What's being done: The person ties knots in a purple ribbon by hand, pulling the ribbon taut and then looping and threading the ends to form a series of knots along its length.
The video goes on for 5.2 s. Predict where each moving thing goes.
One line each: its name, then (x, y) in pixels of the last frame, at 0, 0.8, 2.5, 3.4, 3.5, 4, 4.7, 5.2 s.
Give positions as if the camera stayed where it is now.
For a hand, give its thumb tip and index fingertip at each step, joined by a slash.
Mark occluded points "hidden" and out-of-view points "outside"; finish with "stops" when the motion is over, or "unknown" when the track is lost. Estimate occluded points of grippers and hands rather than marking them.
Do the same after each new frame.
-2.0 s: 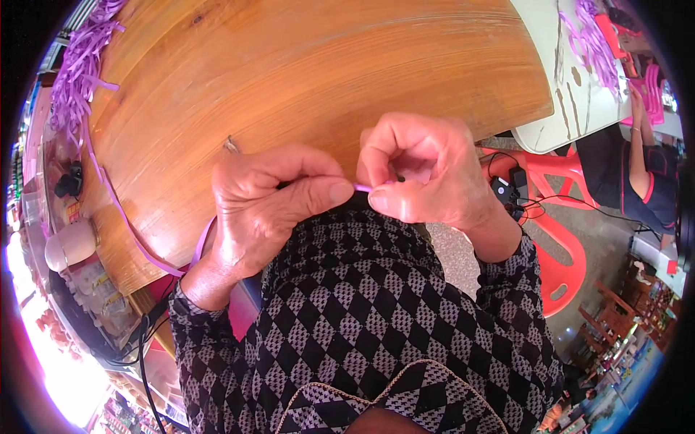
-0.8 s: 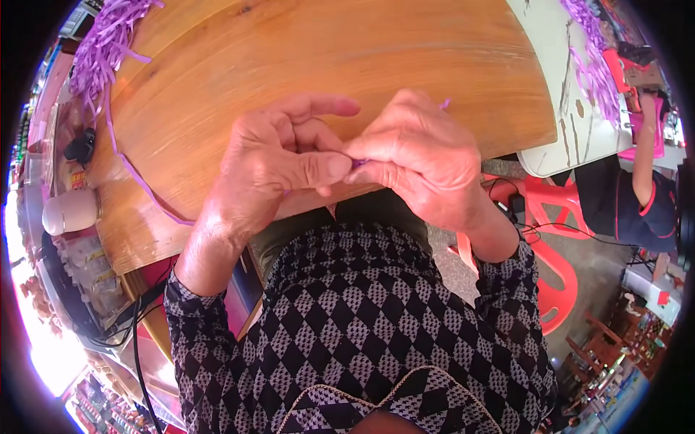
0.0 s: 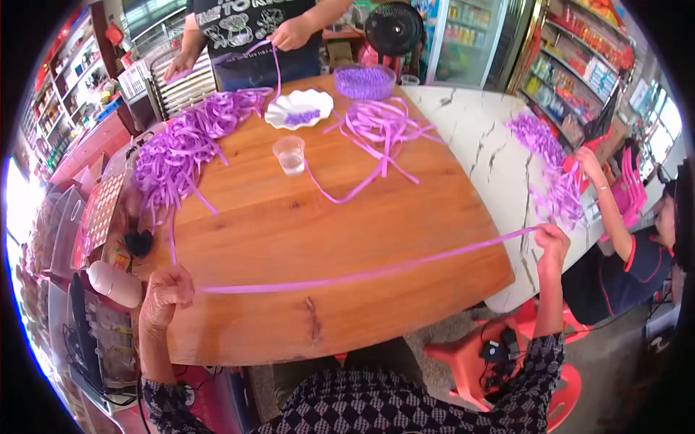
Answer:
purple ribbon: (347, 280) (358, 293) (343, 264) (300, 288) (366, 287) (370, 306) (357, 312) (354, 315)
left hand: (185, 290)/(185, 292) (304, 242)/(322, 243) (147, 235)/(156, 233) (357, 293)/(350, 243) (363, 292)/(359, 268) (358, 294)/(361, 301) (350, 279)/(349, 278) (345, 285)/(347, 286)
right hand: (539, 234)/(538, 227) (418, 339)/(411, 334) (500, 240)/(495, 230) (367, 294)/(366, 282) (375, 291)/(374, 279) (376, 296)/(374, 285) (371, 299)/(373, 294) (374, 296)/(377, 285)

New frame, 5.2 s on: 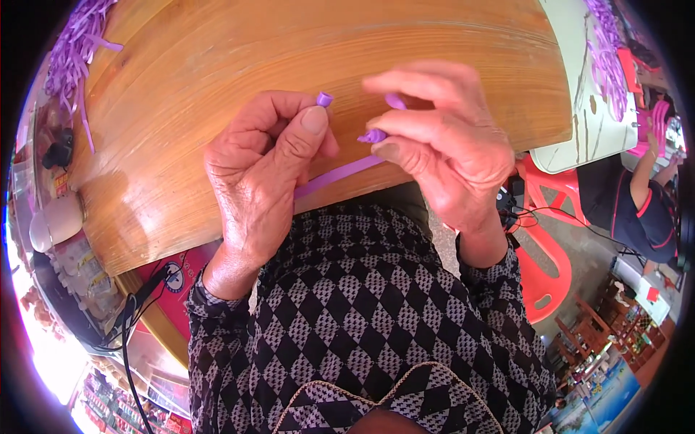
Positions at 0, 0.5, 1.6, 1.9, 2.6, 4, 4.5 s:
purple ribbon: (337, 174) (342, 177) (372, 157) (344, 180) (358, 170) (533, 67) (425, 85)
left hand: (315, 110)/(320, 111) (328, 133)/(332, 125) (365, 162)/(365, 152) (356, 131)/(359, 130) (356, 142)/(353, 146) (425, 181)/(371, 51) (381, 101)/(376, 30)
right hand: (376, 132)/(383, 109) (378, 134)/(382, 110) (384, 163)/(383, 154) (383, 147)/(390, 128) (391, 154)/(388, 141) (622, 51)/(621, 46) (433, 133)/(456, 88)

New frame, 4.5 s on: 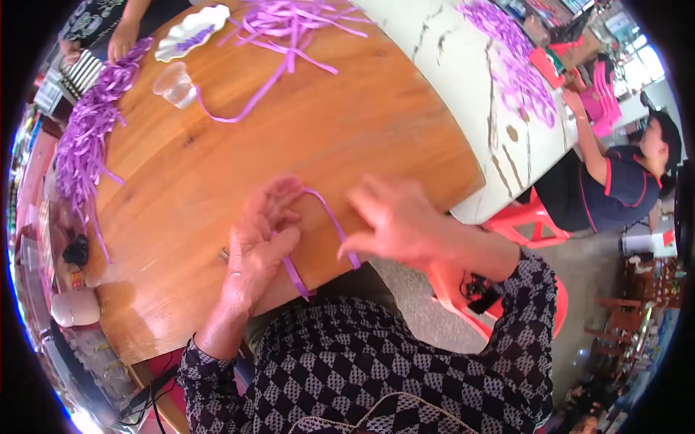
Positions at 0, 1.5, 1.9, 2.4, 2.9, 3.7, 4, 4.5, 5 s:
purple ribbon: (264, 90) (316, 173) (254, 184) (261, 196) (256, 202) (251, 198) (255, 195) stops
left hand: (297, 229)/(288, 179) (240, 291)/(239, 274) (199, 272)/(185, 241) (194, 268)/(189, 241) (249, 293)/(254, 288) (288, 268)/(286, 254) (276, 261)/(274, 247) (278, 253)/(287, 259) (281, 249)/(288, 244)
right hand: (348, 237)/(355, 199) (355, 116)/(345, 128) (300, 181)/(314, 175) (281, 261)/(287, 263) (335, 242)/(337, 240) (293, 244)/(285, 242) (290, 260)/(285, 256) (303, 252)/(298, 243) (301, 249)/(303, 238)

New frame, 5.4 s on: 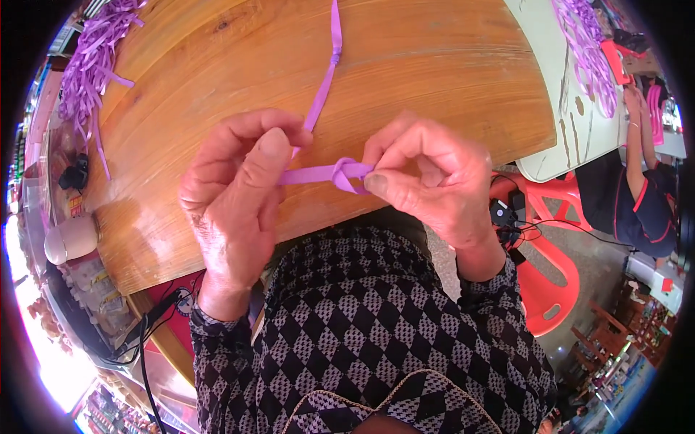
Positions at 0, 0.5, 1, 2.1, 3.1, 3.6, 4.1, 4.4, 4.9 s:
purple ribbon: (335, 60) (266, 68) (270, 64) (276, 58) (280, 54) (279, 54) (278, 56) (278, 56) (283, 54)
left hand: (273, 132)/(282, 118) (323, 194)/(323, 146) (350, 182)/(352, 179) (350, 184)/(334, 147) (360, 183)/(357, 185) (363, 179)/(359, 179) (364, 177)/(362, 179) (370, 181)/(367, 181) (366, 197)/(361, 199)
right hand: (374, 182)/(383, 172) (372, 190)/(377, 193) (378, 180)/(388, 174) (374, 192)/(381, 174) (373, 191)/(385, 175) (378, 194)/(384, 173) (395, 185)/(392, 169) (402, 196)/(404, 172) (381, 204)/(397, 189)

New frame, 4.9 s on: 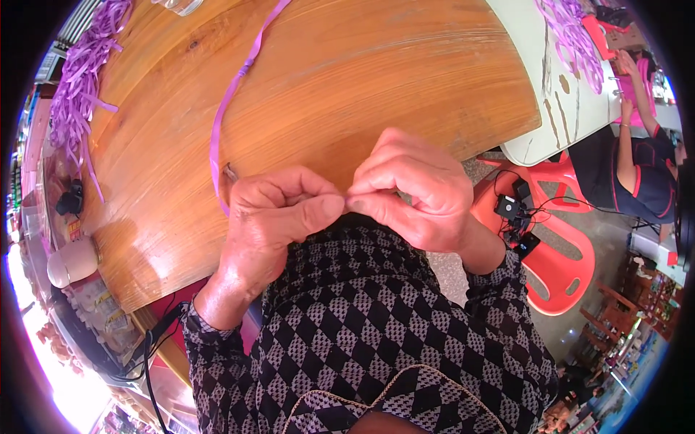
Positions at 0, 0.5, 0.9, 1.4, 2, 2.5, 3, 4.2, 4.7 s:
purple ribbon: (244, 69) (242, 61) (210, 66) (186, 132) (205, 120) (209, 200) (174, 198) (187, 215) (193, 213)
left hand: (337, 199)/(334, 201) (315, 257)/(301, 255) (163, 274)/(159, 274) (59, 233)/(62, 228) (172, 131)/(158, 82) (206, 125)/(219, 130) (289, 155)/(283, 143) (292, 170)/(302, 179) (295, 158)/(303, 162)
right hand: (354, 205)/(367, 188) (345, 261)/(358, 264) (257, 142)/(232, 110) (350, 34)/(351, 40) (293, 76)/(288, 65) (327, 101)/(321, 94) (290, 127)/(292, 113) (321, 163)/(316, 149) (318, 168)/(324, 156)

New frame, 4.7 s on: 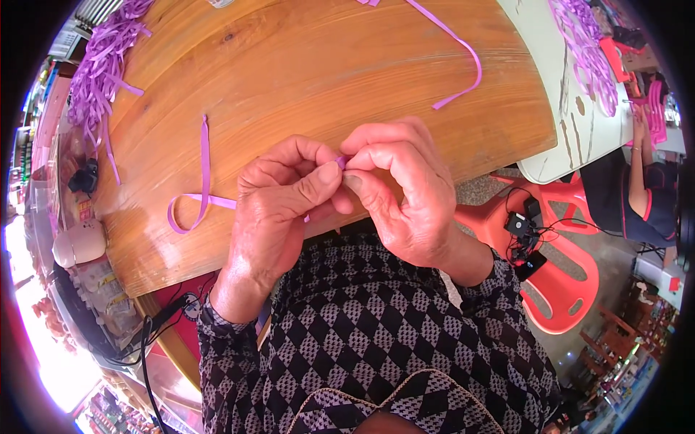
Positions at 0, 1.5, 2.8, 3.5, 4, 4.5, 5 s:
purple ribbon: (223, 202) (231, 190) (238, 209) (242, 211) (242, 220) (232, 216) (220, 223)
left hand: (329, 158)/(336, 163) (361, 178)/(357, 168) (368, 187)/(364, 185) (366, 201)/(368, 200) (368, 198)/(368, 194) (350, 213)/(347, 210) (354, 211)/(353, 213)
right hand: (350, 170)/(358, 159) (390, 168)/(392, 165) (384, 194)/(388, 165) (389, 203)/(398, 191) (381, 205)/(390, 189) (390, 211)/(394, 205) (386, 214)/(398, 208)

